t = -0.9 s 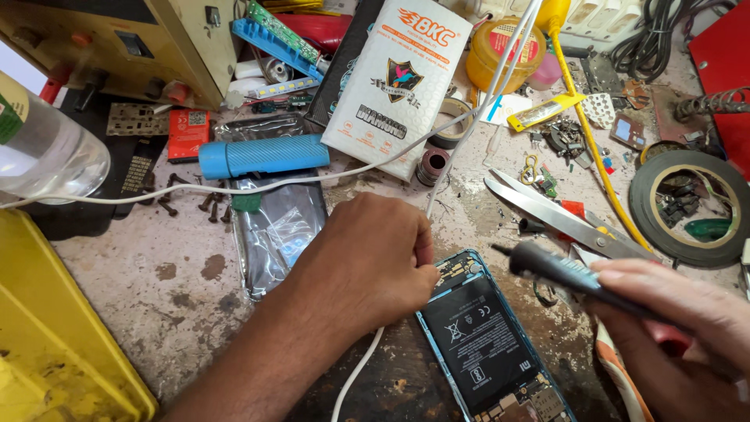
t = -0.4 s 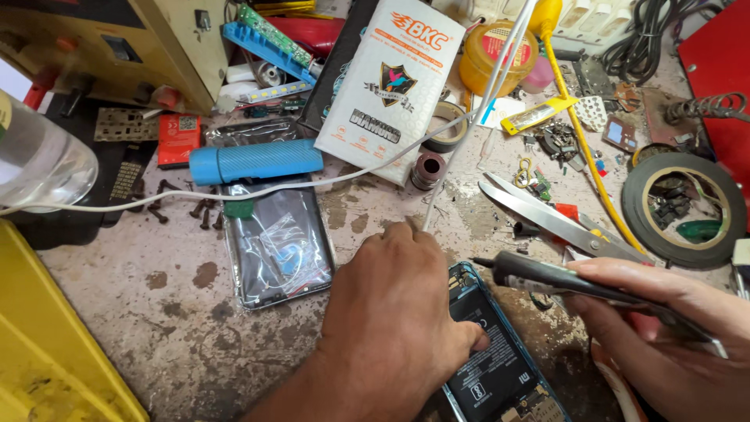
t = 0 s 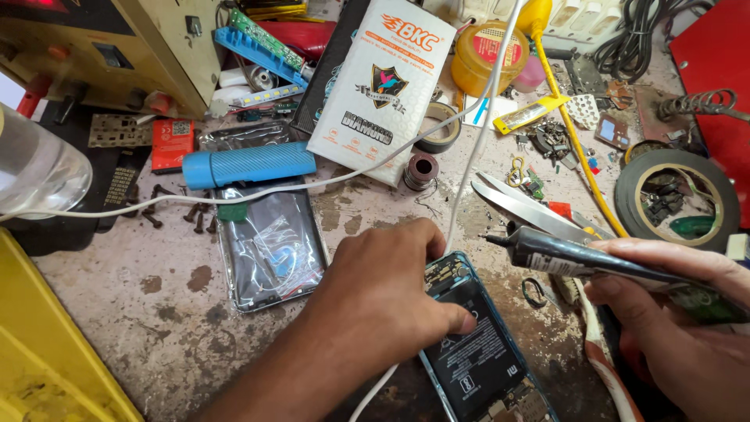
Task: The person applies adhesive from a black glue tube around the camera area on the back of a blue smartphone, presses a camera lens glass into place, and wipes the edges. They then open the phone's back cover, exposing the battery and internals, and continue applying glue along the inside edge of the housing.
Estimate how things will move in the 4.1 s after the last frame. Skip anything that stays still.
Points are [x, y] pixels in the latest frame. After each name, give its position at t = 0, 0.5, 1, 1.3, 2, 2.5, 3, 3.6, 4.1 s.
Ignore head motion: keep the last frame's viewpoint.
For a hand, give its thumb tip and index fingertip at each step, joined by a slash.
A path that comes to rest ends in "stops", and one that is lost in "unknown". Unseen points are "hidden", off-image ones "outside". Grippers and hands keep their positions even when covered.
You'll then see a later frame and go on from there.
opened blue smartphone: [483, 351] [480, 353] [480, 356] [479, 355] [478, 354] [477, 357] [478, 365] stops
black glue tube: [609, 267] [568, 286] [564, 292] [569, 312] [585, 340] [602, 374] [622, 413] outside outside
left hand: [473, 337]/[427, 261] [470, 323]/[416, 256] [470, 324]/[419, 264] [471, 326]/[420, 267] [470, 325]/[420, 270] [470, 323]/[418, 269] [466, 321]/[416, 266] [466, 322]/[415, 268] [459, 323]/[412, 272]
right hand: [603, 281]/[615, 250] [560, 303]/[567, 261] [556, 311]/[561, 270] [559, 331]/[565, 288] [585, 355]/[581, 311] outside/[600, 361] outside/[625, 392] outside outside

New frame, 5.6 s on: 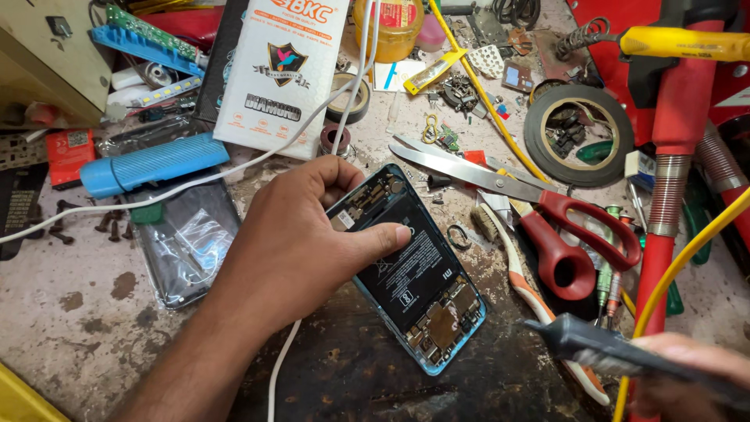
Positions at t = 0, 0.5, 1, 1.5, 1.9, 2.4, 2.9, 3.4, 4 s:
opened blue smartphone: [409, 268] [408, 267] [407, 268] [405, 269] [404, 269] [404, 270] [404, 269] [403, 269] [396, 259]
black glue tube: [633, 359] [561, 401] [565, 390] [565, 392] [567, 381] [575, 376] [561, 389] [579, 368] [572, 381]
left hand: [399, 236]/[363, 211] [399, 236]/[368, 205] [395, 236]/[367, 207] [395, 236]/[363, 201] [393, 239]/[362, 207] [393, 237]/[362, 202] [391, 238]/[361, 204] [393, 236]/[361, 204] [379, 226]/[339, 187]
right hand: [653, 410]/[630, 370] outside/[582, 390] outside/[592, 386] outside/[582, 392] outside/[595, 379] outside/[594, 373] outside/[586, 388] [586, 392]/[600, 349] outside/[606, 380]

